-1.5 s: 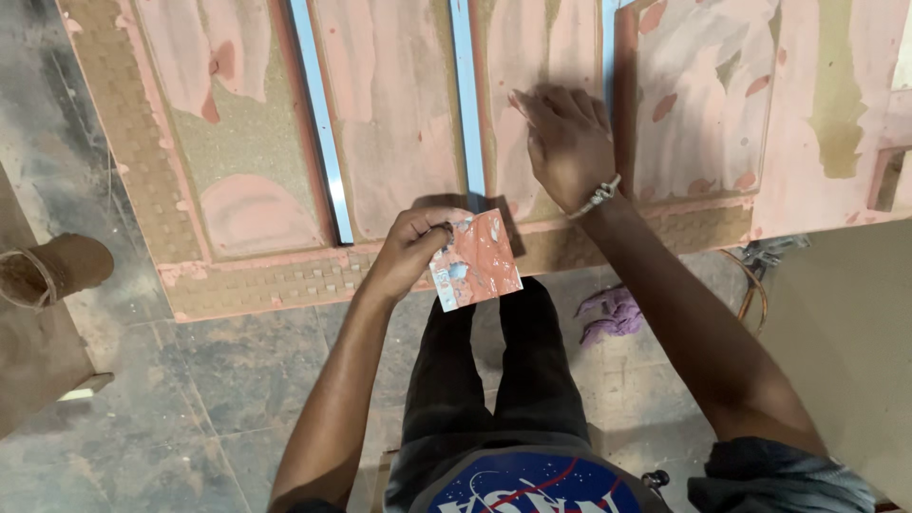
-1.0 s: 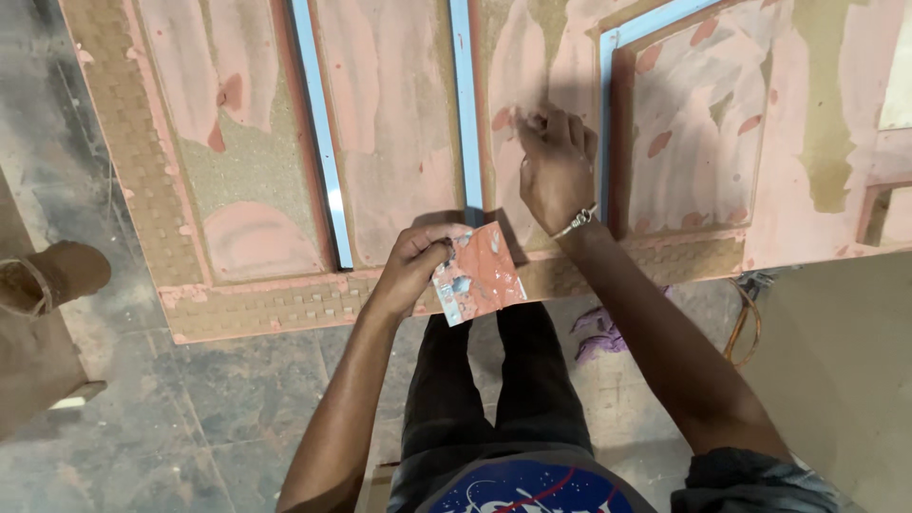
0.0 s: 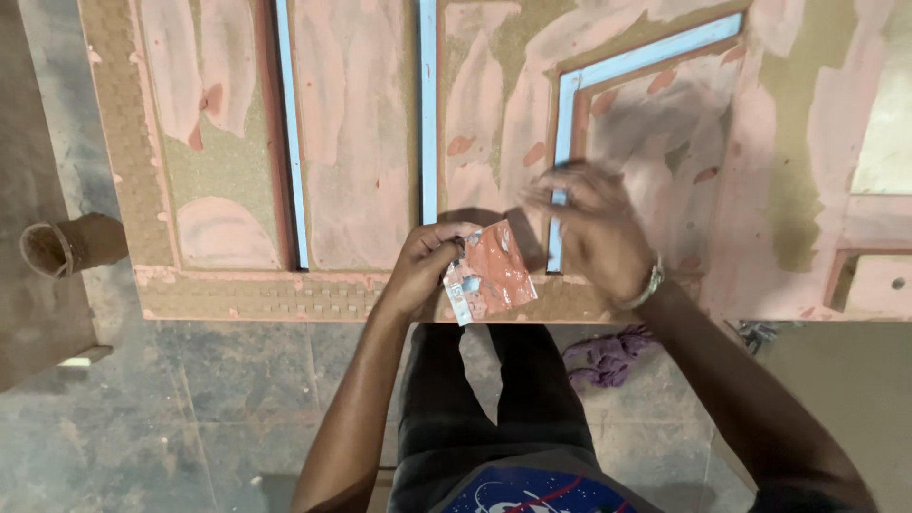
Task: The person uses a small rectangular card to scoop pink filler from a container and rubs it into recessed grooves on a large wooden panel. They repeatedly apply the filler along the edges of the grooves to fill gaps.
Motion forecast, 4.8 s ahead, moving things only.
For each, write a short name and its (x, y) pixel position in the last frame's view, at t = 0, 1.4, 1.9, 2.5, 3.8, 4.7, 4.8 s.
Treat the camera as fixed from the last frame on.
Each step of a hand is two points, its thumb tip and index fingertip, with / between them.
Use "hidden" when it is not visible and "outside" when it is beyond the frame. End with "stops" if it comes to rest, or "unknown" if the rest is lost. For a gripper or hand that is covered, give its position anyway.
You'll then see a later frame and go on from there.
small metal scraper card smeared with pink filler: (489, 272) (465, 168) (527, 165) (545, 169) (632, 125) (637, 138) (632, 131)
left hand: (460, 251)/(480, 238) (430, 138)/(454, 124) (498, 135)/(520, 123) (517, 133)/(541, 118) (599, 89)/(627, 74) (605, 99)/(638, 88) (600, 103)/(630, 88)
right hand: (568, 230)/(527, 202) (614, 94)/(603, 53) (631, 86)/(620, 32) (621, 121)/(577, 89) outside (838, 24)/outside (829, 23)/outside

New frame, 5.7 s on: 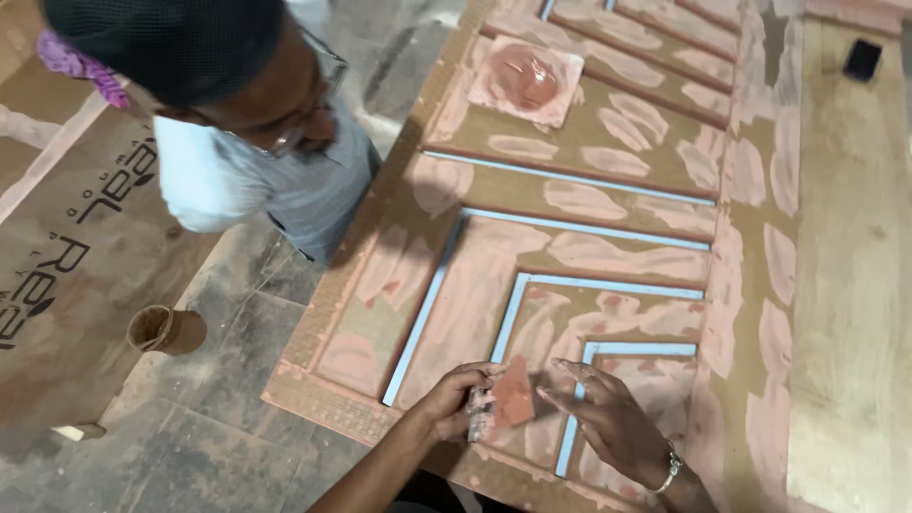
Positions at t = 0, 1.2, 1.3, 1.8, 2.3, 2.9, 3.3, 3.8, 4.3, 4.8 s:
small metal scraper card smeared with pink filler: (500, 399) (350, 313) (350, 312) (322, 299) (297, 262) (247, 252) (257, 236) (268, 270) (334, 340) (355, 364)
left hand: (489, 386)/(512, 373) (331, 295)/(356, 287) (334, 288)/(356, 281) (319, 270)/(336, 270) (304, 232)/(309, 240) (262, 221)/(260, 234) (266, 214)/(262, 221) (285, 234)/(294, 245) (337, 303)/(354, 308) (342, 341)/(361, 339)
right hand: (581, 416)/(548, 389) (367, 345)/(368, 296) (363, 330)/(368, 278) (316, 304)/(305, 255) (268, 295)/(278, 249) (249, 290)/(267, 202) (283, 298)/(282, 238) (285, 310)/(314, 248) (366, 340)/(343, 307) (434, 377)/(432, 358)

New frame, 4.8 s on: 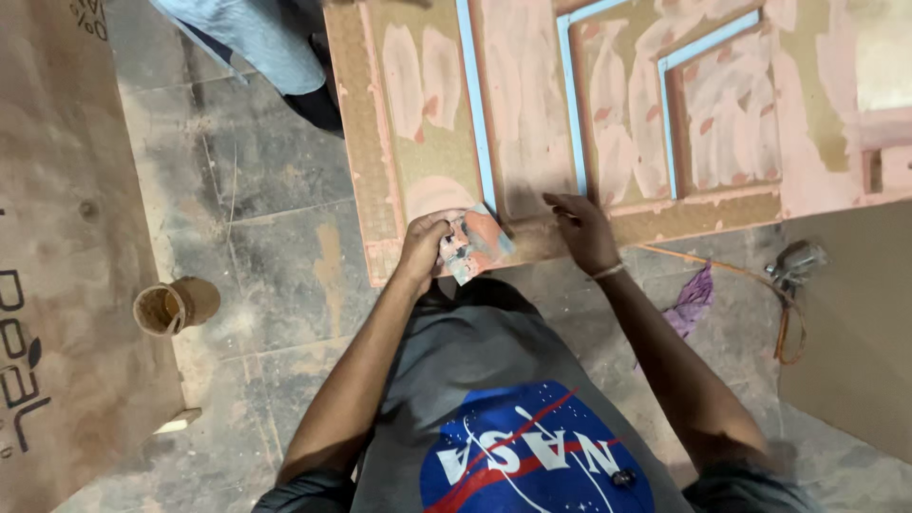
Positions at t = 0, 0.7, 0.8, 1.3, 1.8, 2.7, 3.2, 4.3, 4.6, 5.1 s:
small metal scraper card smeared with pink filler: (476, 245) (460, 253) (463, 251) (475, 249) (482, 213) (480, 166) (486, 159) (491, 159) (492, 155) (501, 150)
left hand: (449, 230)/(466, 218) (436, 240)/(452, 235) (438, 236)/(453, 231) (457, 228)/(475, 221) (463, 188)/(478, 182) (463, 144)/(474, 137) (463, 139)/(473, 134) (471, 135)/(482, 133) (470, 133)/(482, 124) (479, 126)/(495, 118)
right hand: (559, 219)/(548, 202) (529, 248)/(517, 218) (529, 248)/(515, 224) (561, 240)/(550, 212) (545, 189)/(521, 177) (542, 154)/(513, 133) (558, 130)/(547, 102) (565, 134)/(554, 107) (546, 53)/(533, 14) (560, 99)/(523, 72)

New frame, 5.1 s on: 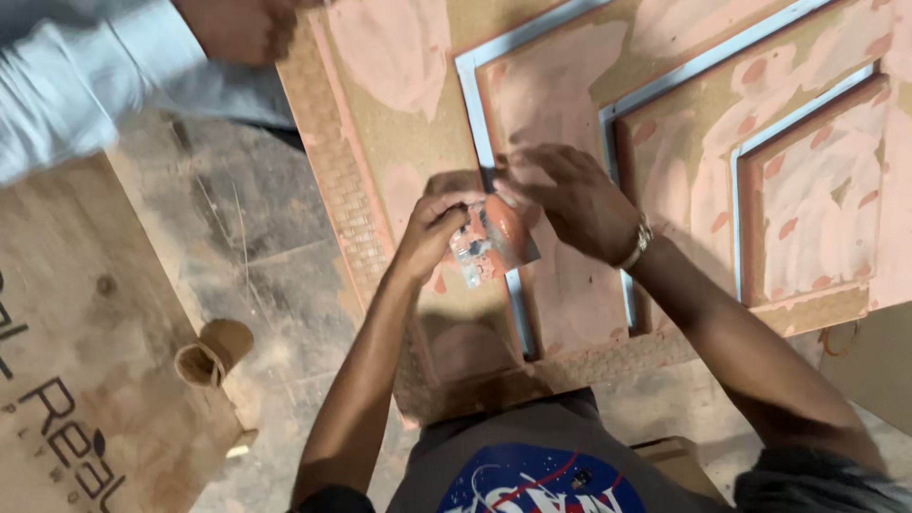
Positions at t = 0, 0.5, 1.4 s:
small metal scraper card smeared with pink filler: (493, 241) (494, 231) (501, 203)
left hand: (465, 216)/(483, 203) (463, 210)/(478, 196) (462, 186)/(478, 167)
right hand: (555, 199)/(505, 177) (587, 148)/(561, 125) (585, 88)/(553, 67)

